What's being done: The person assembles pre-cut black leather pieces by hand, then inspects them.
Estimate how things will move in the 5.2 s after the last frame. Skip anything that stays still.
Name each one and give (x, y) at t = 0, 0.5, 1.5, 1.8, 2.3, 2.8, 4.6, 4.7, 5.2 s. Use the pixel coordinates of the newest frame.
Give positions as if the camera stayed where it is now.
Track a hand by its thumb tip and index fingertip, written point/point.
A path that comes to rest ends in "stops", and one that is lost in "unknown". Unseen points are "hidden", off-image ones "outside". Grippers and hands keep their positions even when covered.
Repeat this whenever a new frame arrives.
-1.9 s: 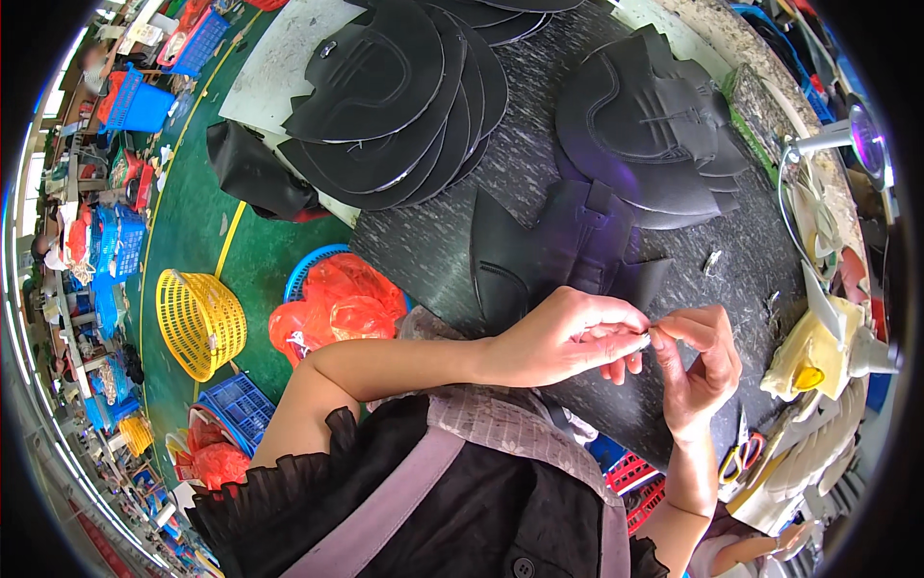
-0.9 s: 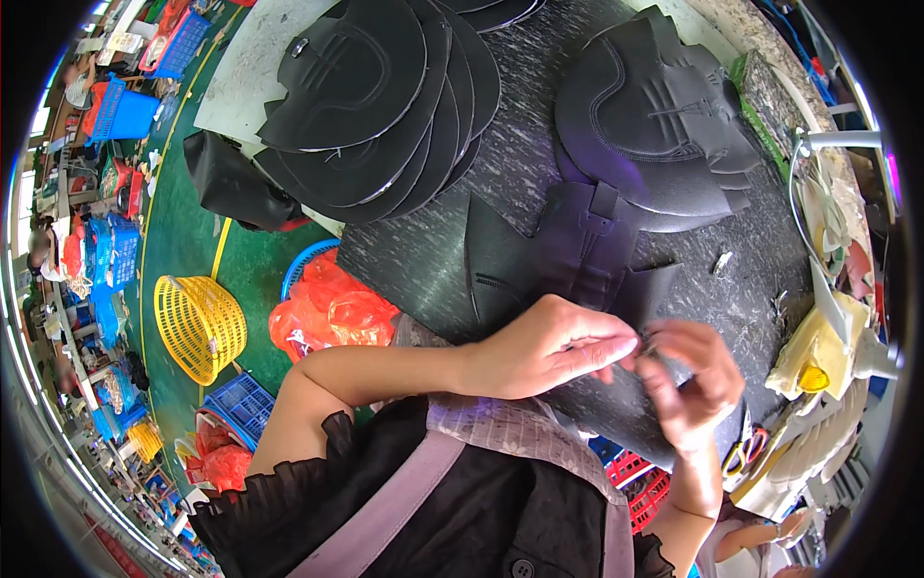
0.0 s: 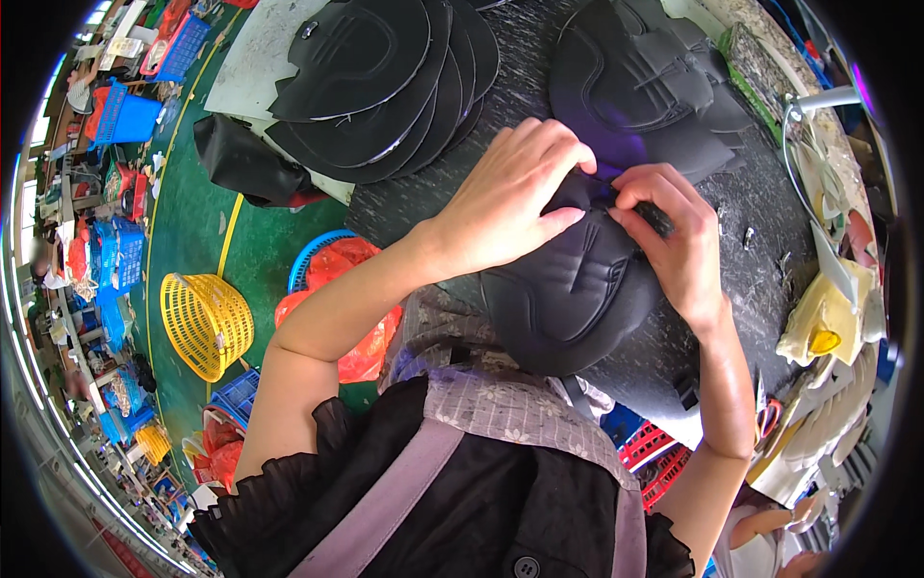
black leather shoe upper: (573, 285) (557, 329) (584, 352) (581, 352) (570, 347) (582, 252) (587, 245) (585, 247) (577, 262)
scissors with red and yellow handles: (764, 413) (764, 413) (764, 413) (764, 413) (762, 411) (739, 432) (722, 294) (721, 294) (722, 349)
small metal buckle: (700, 246) (722, 219) stops
short black strap: (601, 191) (606, 272) (666, 309) (761, 320) (732, 308) stops
left hand: (575, 201)/(586, 170) (581, 260)/(605, 225) (619, 307)/(620, 300) (614, 310)/(620, 304) (620, 340)/(636, 293) (631, 222)/(651, 184) (642, 209)/(650, 186) (637, 209)/(646, 184) (629, 232)/(638, 204)
right hand: (620, 216)/(631, 203) (622, 301)/(617, 273) (667, 335)/(684, 318) (763, 335)/(770, 320) (755, 429)/(772, 408) (716, 433)/(751, 397) (706, 347)/(745, 316) (704, 346)/(742, 316) (709, 385)/(741, 354)

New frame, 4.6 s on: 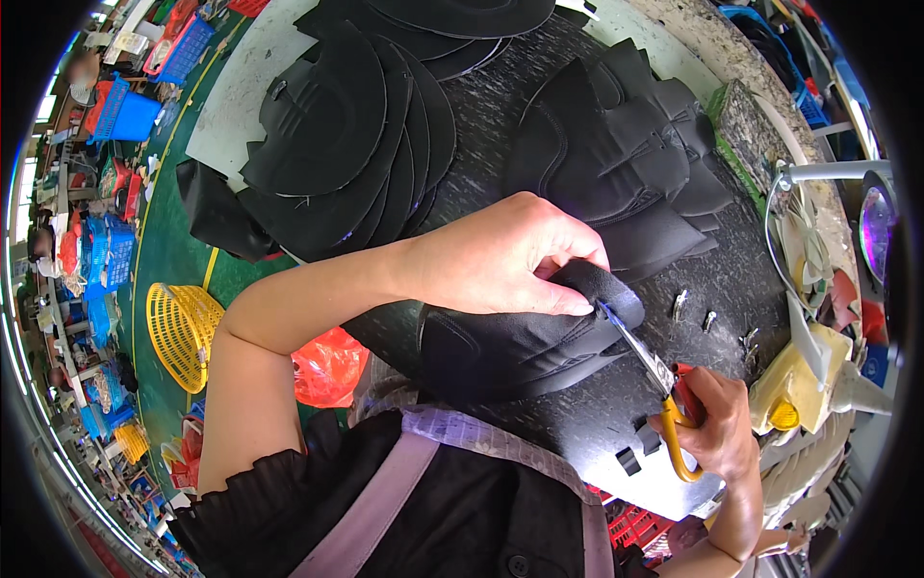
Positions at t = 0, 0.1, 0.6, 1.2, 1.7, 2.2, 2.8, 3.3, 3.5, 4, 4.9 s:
black leather shoe upper: (527, 340) (526, 340) (518, 360) (526, 386) (513, 406) (507, 405) (510, 412) (504, 429) (508, 422) (502, 435) (507, 429)
scissors with red and yellow handles: (664, 387) (663, 387) (662, 435) (699, 490) stops
short black strap: (681, 391) (681, 391) (681, 391) (681, 391) (614, 393) (597, 391) (608, 388) (591, 392) (583, 384) (576, 407) (578, 389)
left hand: (580, 317)/(596, 289) (576, 315)/(592, 285) (564, 340)/(579, 309) (542, 364)/(565, 327) (558, 399)/(583, 351) (548, 388)/(568, 342) (549, 398)/(569, 352) (559, 406)/(584, 356) (555, 397)/(573, 358) (542, 411)/(560, 388) (550, 396)/(568, 369)
right hand: (645, 431)/(692, 402) (644, 429)/(688, 402) (649, 460)/(686, 433) (680, 400)/(696, 405) (604, 396)/(611, 369) (601, 404)/(603, 390) (599, 396)/(613, 377) (580, 381)/(592, 380) (573, 405)/(594, 400) (579, 403)/(575, 400) (583, 401)/(599, 398)

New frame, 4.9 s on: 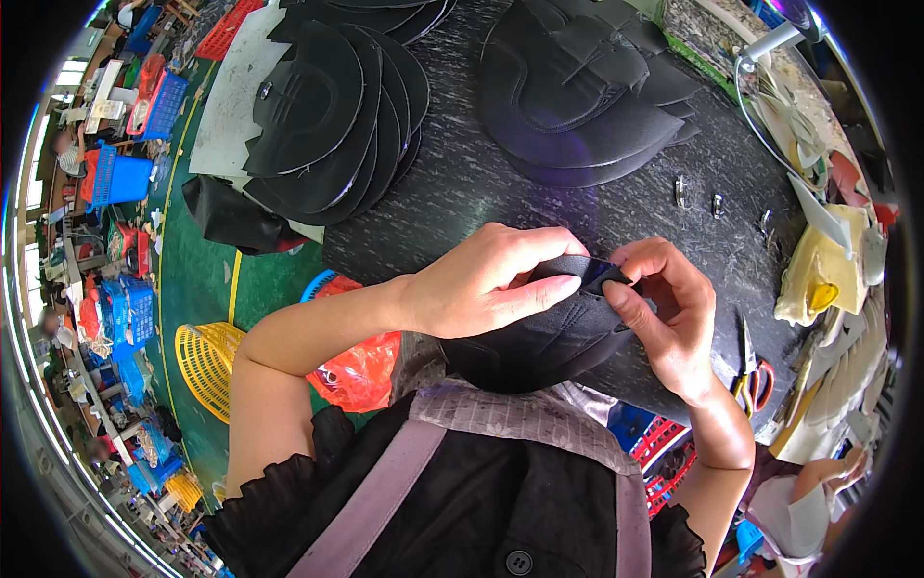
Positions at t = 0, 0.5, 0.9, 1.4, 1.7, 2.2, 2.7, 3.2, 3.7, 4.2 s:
black leather shoe upper: (537, 337) (540, 343) (537, 336) (538, 333) (542, 332) (525, 245) (525, 245) (525, 245) (543, 300) (551, 298)
small metal buckle: (680, 191) (680, 191) (680, 191) (680, 191) (680, 191) (583, 278) (580, 302) (600, 266) (576, 282) (590, 269)
short black strap: (599, 277) (593, 281) (598, 276) (594, 277) (581, 288) (539, 180) (539, 180) (539, 180) (570, 227) (581, 231)
left hand: (571, 288)/(583, 261) (569, 313)/(563, 282) (574, 300)/(564, 280) (573, 300)/(572, 281) (562, 303)/(555, 290) (577, 296)/(594, 285) (567, 282)/(583, 291) (529, 210)/(524, 175) (540, 247)/(553, 220) (551, 251)/(561, 230)
right hand: (609, 292)/(623, 284) (601, 291)/(616, 282) (597, 301)/(615, 270) (600, 292)/(610, 248) (627, 270)/(621, 250) (589, 284)/(587, 267) (575, 327)/(582, 280) (613, 279)/(611, 254) (589, 297)/(595, 277) (591, 289)/(615, 264)

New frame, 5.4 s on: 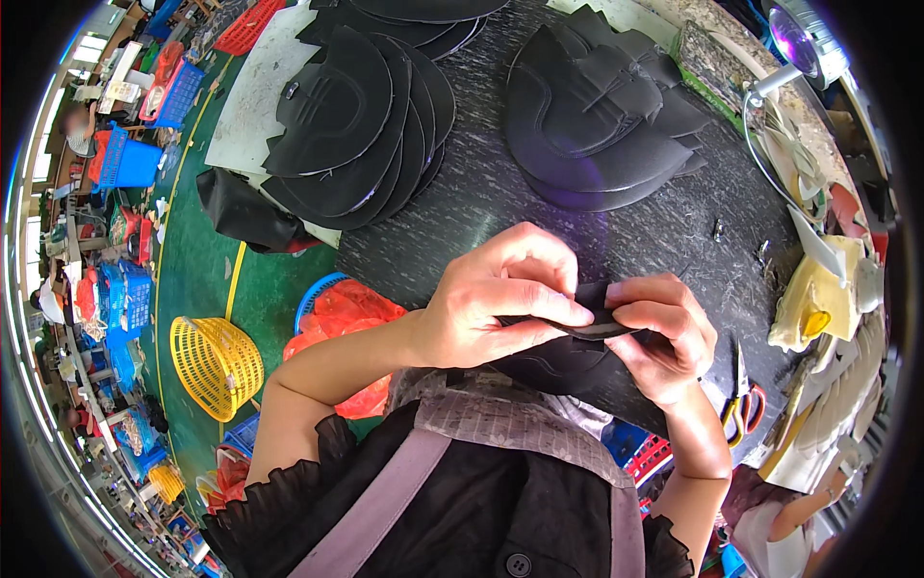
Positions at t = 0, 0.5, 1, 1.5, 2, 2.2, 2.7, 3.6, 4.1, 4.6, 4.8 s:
black leather shoe upper: (563, 347) (552, 356) (533, 329) (525, 341) (531, 352) (529, 360) (526, 373) (554, 389) (547, 374) (545, 391) (554, 400)
small metal buckle: hidden hidden (576, 300) (576, 307) (581, 323) (584, 330) (579, 354) (568, 401) stops
short black strap: (592, 306) (597, 296) (601, 286) (595, 292) hidden hidden hidden hidden hidden hidden hidden
short black strap: hidden hidden hidden (616, 372) (616, 321) (623, 316) (590, 338) (601, 372) (574, 385) (585, 404) (585, 413)
left hand: (561, 332)/(586, 316) (562, 337)/(576, 320) (573, 277)/(576, 272) (571, 283)/(579, 267) (577, 307)/(579, 296) (577, 314)/(579, 302) (568, 373)/(571, 338) (554, 411)/(574, 365) (550, 391)/(564, 373) (552, 407)/(562, 391) (554, 411)/(567, 397)
right hand: (600, 331)/(620, 308) (591, 338)/(615, 290) (593, 329)/(627, 256) (604, 417)/(626, 389) (620, 332)/(614, 317) (614, 332)/(606, 317) (602, 361)/(605, 343) (586, 384)/(588, 352) (584, 376)/(574, 371) (577, 392)/(577, 388) (585, 386)/(583, 390)

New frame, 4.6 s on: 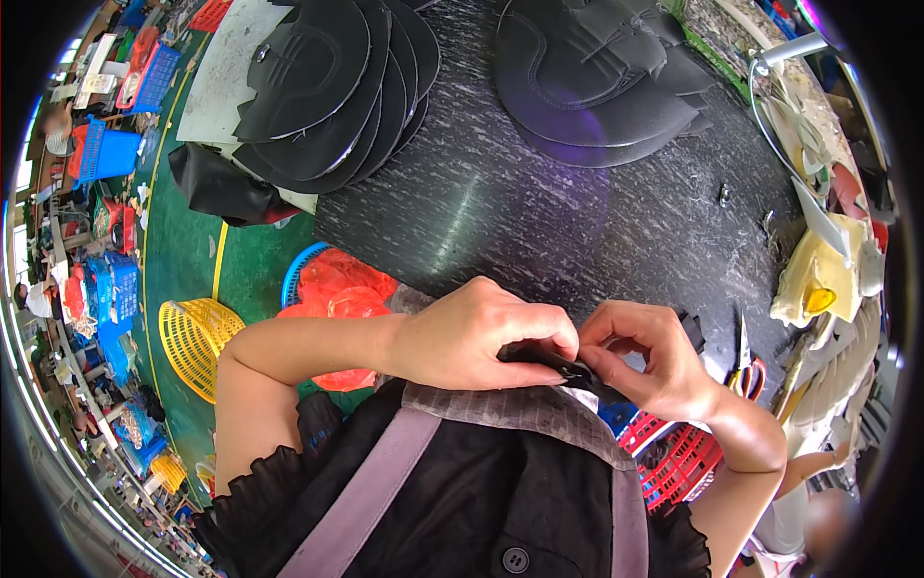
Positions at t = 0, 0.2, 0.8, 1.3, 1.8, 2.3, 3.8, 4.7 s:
black leather shoe upper: (546, 361) (555, 372) (556, 349) (563, 351) (551, 348) (549, 347) (299, 90) (299, 90)
black leather shoe upper: (592, 62) (592, 62) (592, 62) (592, 62) (592, 62) (592, 62) (567, 130) (537, 268)
black leather shoe upper: hidden hidden hidden hidden hidden hidden (636, 159) (571, 128)
small metal buckle: (572, 374) (572, 369) (573, 354) (576, 350) hidden hidden hidden hidden
short black strap: (589, 376) (588, 384) (600, 350) (588, 330) (584, 313) hidden hidden hidden
short black strap: hidden hidden hidden hidden hidden hidden (703, 286) (648, 210)
left hand: (553, 379)/(565, 362) (556, 384)/(571, 369) (558, 340)/(575, 319) (561, 342)/(572, 320) (557, 327)/(558, 313) (562, 342)/(550, 313) (567, 107)/(580, 49) (581, 216)/(590, 160)
right hand: (580, 363)/(579, 358) (587, 355)/(585, 360) (599, 361)/(621, 306) (601, 333)/(610, 325) (582, 338)/(591, 289) (576, 328)/(576, 285) (707, 281)/(712, 264) (626, 213)/(641, 186)

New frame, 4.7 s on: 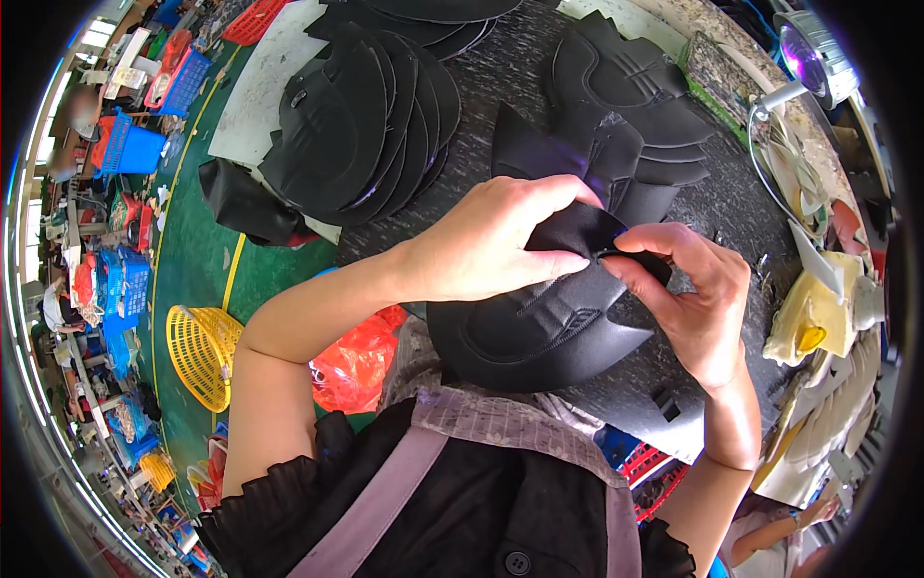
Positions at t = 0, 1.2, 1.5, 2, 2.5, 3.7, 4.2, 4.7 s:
black leather shoe upper: (534, 311) (551, 344) (547, 322) (558, 326) (550, 327) (569, 340) (565, 245) (551, 262)
short black strap: (635, 262) (608, 293) (612, 277) (606, 270) (607, 261) (606, 279) (570, 167) (568, 187)
left hand: (576, 266)/(587, 214) (573, 299)/(589, 275) (571, 268)/(580, 248) (576, 282)/(581, 268) (570, 275)/(569, 263) (584, 292)/(577, 277) (552, 173)/(562, 126) (565, 178)/(564, 171)
right hand: (616, 264)/(629, 240) (611, 276)/(606, 281) (623, 305)/(653, 235) (624, 263)/(634, 262) (615, 267)/(625, 247) (613, 289)/(622, 301) (720, 253)/(723, 235) (721, 260)/(720, 233)

